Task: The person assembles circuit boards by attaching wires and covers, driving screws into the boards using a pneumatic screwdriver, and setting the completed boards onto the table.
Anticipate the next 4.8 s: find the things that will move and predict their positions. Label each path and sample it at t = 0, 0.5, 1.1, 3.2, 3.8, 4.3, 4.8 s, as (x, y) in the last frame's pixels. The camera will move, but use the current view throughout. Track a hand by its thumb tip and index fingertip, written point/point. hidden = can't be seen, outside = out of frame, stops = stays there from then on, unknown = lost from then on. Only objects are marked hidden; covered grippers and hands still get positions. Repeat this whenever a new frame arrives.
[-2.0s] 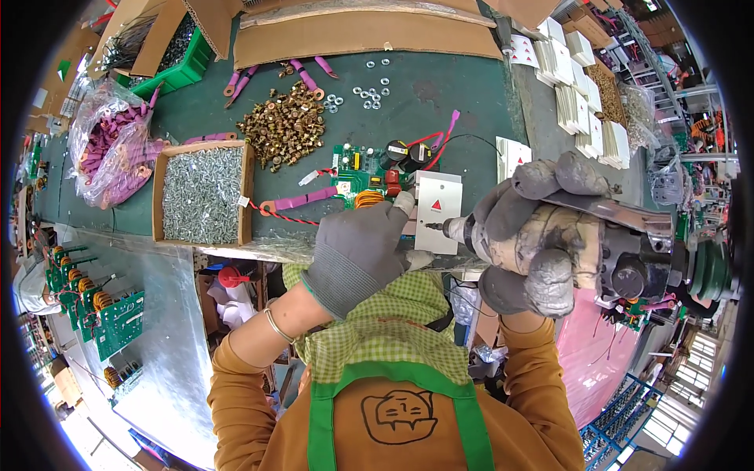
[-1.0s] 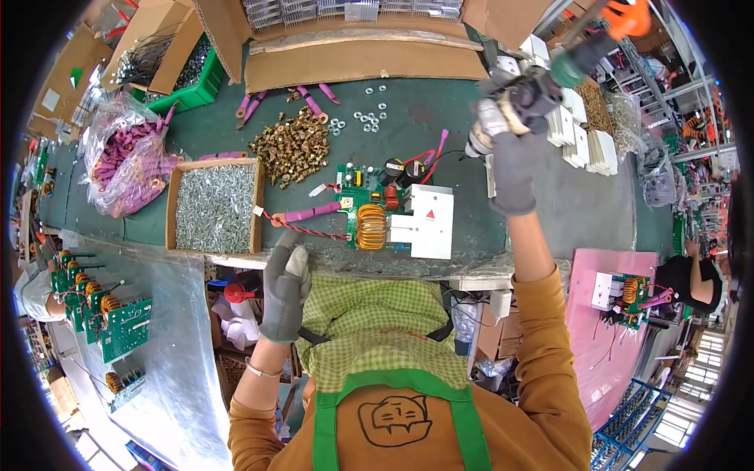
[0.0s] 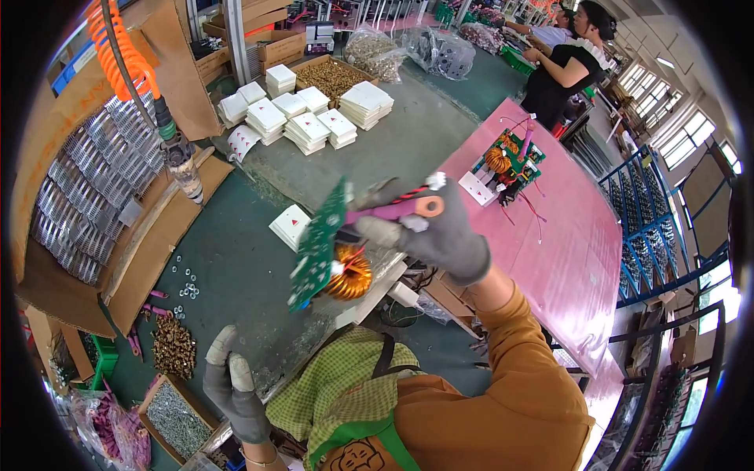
pneumatic screwdriver: (177, 155) (177, 155) (177, 155) (177, 155) (177, 155) (177, 155) (146, 244)
green circuit board with white cover: (336, 250) (491, 180) (495, 181) hidden hidden hidden hidden
green circuit board with copper coil: hidden hidden hidden (231, 397) (246, 307) stops
left hand: (236, 359)/(222, 333) (250, 357)/(245, 343) (253, 355)/(249, 344) (210, 409)/(206, 398) (176, 304)/(182, 318) (211, 338)/(209, 326) (222, 348)/(226, 332)
right hand: (358, 230)/(364, 211) (503, 152)/(516, 155) (458, 203)/(460, 181) (241, 290)/(219, 264) (255, 251)/(247, 235) (217, 107)/(212, 104) (239, 176)/(224, 178)

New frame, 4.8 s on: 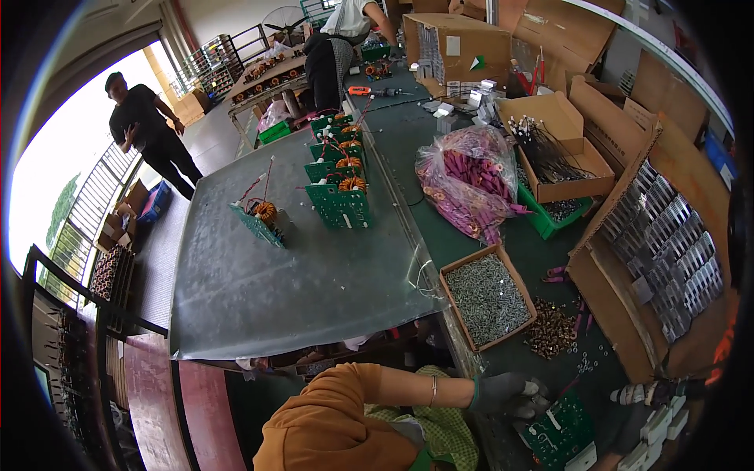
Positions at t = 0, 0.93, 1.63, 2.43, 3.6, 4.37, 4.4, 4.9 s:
pneumatic screwdriver: (652, 392) (613, 452) (605, 465) (615, 462) (605, 432) (625, 441) (628, 447) (608, 457)
left hand: (533, 385)/(541, 390) (525, 407)/(525, 418) (522, 406)/(522, 418) (531, 413)/(523, 434) (537, 405)/(539, 418) (518, 409)/(520, 415) (520, 412)/(520, 418) (524, 427)/(520, 435)
right hand: (637, 409)/(642, 397) outside/(618, 447) outside/(603, 461) outside/(616, 449) (543, 316)/(536, 307) (590, 452)/(591, 443) (594, 455)/(597, 445) outside/(592, 452)

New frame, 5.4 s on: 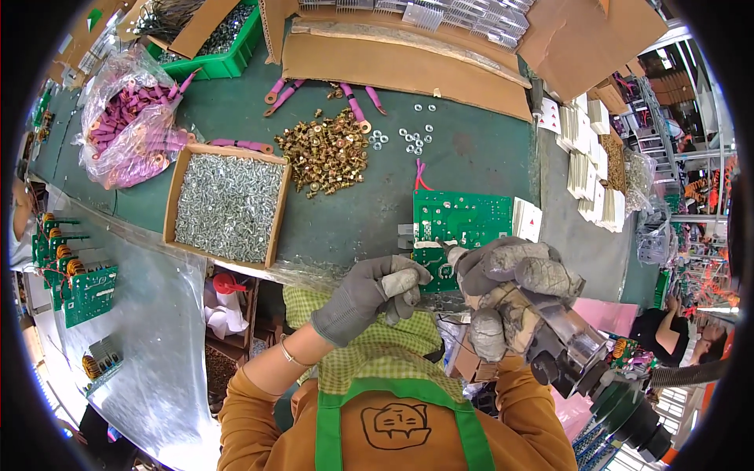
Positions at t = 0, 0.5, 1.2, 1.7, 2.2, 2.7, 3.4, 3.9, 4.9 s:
pneumatic screwdriver: (544, 330) (556, 328) (561, 257) (614, 335) (589, 346) (598, 276) (594, 280) (574, 369) (582, 372)
left hand: (410, 272)/(422, 280) (416, 272)/(427, 280) (413, 269)/(424, 276) (401, 270)/(418, 282) (407, 275)/(418, 301) (417, 282)/(431, 284) (394, 262)/(436, 277) (392, 268)/(450, 286) (413, 298)/(425, 310)
right hand: (491, 308)/(519, 261) (528, 284)/(531, 243) (534, 247)/(527, 197) (587, 349)/(634, 278) (582, 342)/(606, 289) (604, 270)/(601, 220) (583, 293)/(580, 271) (533, 407)/(582, 319) (537, 418)/(547, 335)

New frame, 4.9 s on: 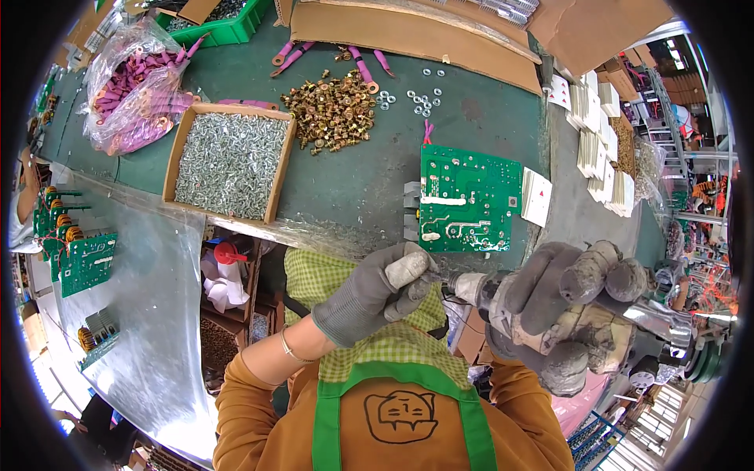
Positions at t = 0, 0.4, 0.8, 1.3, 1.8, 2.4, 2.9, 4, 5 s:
pneumatic screwdriver: (607, 332) (627, 302) (575, 230) (507, 320) (600, 341) (623, 322) (625, 305) (620, 308) (623, 330)
left hand: (418, 255)/(431, 272) (379, 217)/(392, 199) (413, 255)/(438, 185) (415, 244)/(439, 185) (379, 206)/(439, 238) (429, 282)/(436, 256) (429, 266)/(449, 194) (418, 264)/(425, 202) (433, 288)/(446, 266)
right hand: (555, 389)/(567, 285) (555, 334)/(588, 265) (530, 289)/(576, 236) (541, 263)/(532, 214) (539, 366)/(593, 252) (576, 383)/(547, 306) (578, 369)/(571, 300) (552, 303)/(500, 303) (583, 373)/(604, 282)

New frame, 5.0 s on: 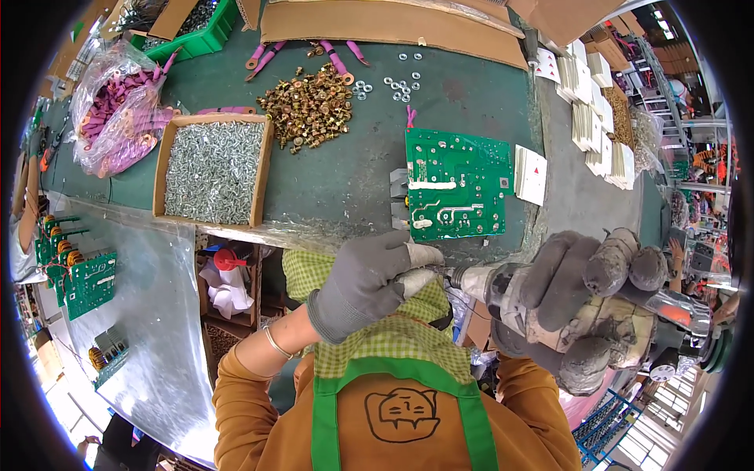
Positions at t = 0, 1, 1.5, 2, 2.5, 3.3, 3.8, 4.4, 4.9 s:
pneumatic screwdriver: (624, 325) (638, 243) (619, 200) (591, 85) (569, 32) stops
green circuit board with copper coil: (457, 185) (457, 185) (460, 186) (459, 183) (542, 160) (482, 183) (439, 197) (442, 191) (442, 191)
pink wire with ring terminals: (264, 61) hidden hidden hidden hidden hidden hidden hidden (271, 76)
pink wire with ring terminals: (257, 54) (257, 54) (257, 54) (257, 54) (257, 54) (257, 54) (257, 54) (257, 54) (275, 64)
left hand: (425, 279)/(436, 255) (394, 186)/(409, 144) (455, 176)/(461, 140) (474, 231)/(501, 153) (554, 252)/(514, 80) (397, 198)/(407, 174) (384, 203)/(388, 162) (283, 92)/(282, 71) (253, 87)/(255, 78)
right hand: (584, 367)/(603, 265) (578, 271)/(589, 209) (557, 229)/(533, 175) (556, 99)/(559, 81) (524, 235)/(519, 193) (490, 231)/(517, 195) (458, 234)/(463, 196) (490, 246)/(529, 168) (525, 216)/(554, 146)

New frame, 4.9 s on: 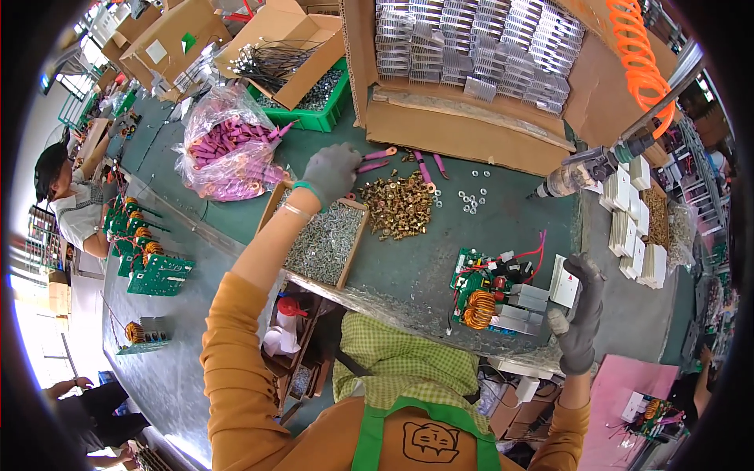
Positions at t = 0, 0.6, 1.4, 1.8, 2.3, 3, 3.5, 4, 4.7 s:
pneumatic screwdriver: (589, 167) (589, 167) (617, 218) (569, 305) (562, 326) (573, 309) (545, 285) (534, 279) (536, 267)
pink wire with ring terminals: (370, 167) (366, 177) (385, 181) (400, 285) (415, 300) (418, 284) (441, 278) hidden hidden
pink wire with ring terminals: (372, 155) (357, 159) stops
left hand: (352, 170)/(354, 163) (352, 183)/(354, 167) (383, 191)/(377, 180) (427, 304)/(437, 292) (430, 322)/(452, 315) (423, 292)/(427, 267) (438, 288)/(435, 281) (450, 296)/(447, 275) (463, 283)/(455, 265)
right hand: (548, 314)/(582, 256) (591, 233)/(612, 201) (609, 205)/(611, 178) (598, 340)/(617, 263) (546, 372)/(573, 303) (560, 318)/(557, 278) (540, 273)/(516, 246) (524, 252)/(526, 236) (527, 253)/(521, 232)

